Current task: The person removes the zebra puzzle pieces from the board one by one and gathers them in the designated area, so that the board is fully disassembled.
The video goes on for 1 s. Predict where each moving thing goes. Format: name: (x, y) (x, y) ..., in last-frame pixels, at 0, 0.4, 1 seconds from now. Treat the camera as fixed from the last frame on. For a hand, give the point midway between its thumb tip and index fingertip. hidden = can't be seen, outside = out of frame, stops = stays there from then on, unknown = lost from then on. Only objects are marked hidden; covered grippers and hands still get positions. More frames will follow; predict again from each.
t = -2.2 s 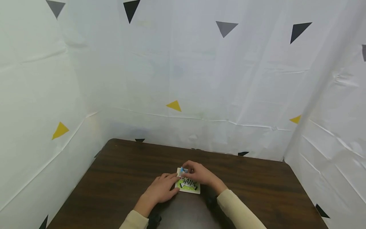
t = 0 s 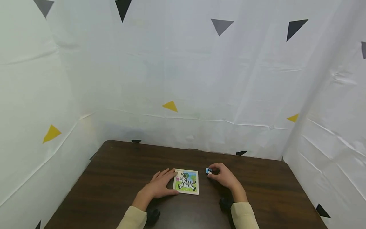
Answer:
right hand: (208, 169) (209, 168) (197, 169)

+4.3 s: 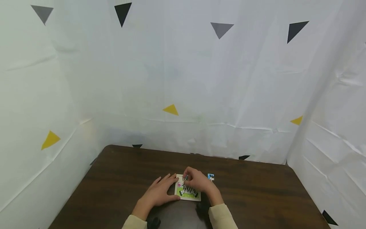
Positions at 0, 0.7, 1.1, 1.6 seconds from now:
blue puzzle piece with dark green foliage: (187, 178) (187, 176) (189, 174) (201, 175)
right hand: (185, 176) (186, 173) (188, 171) (200, 171)

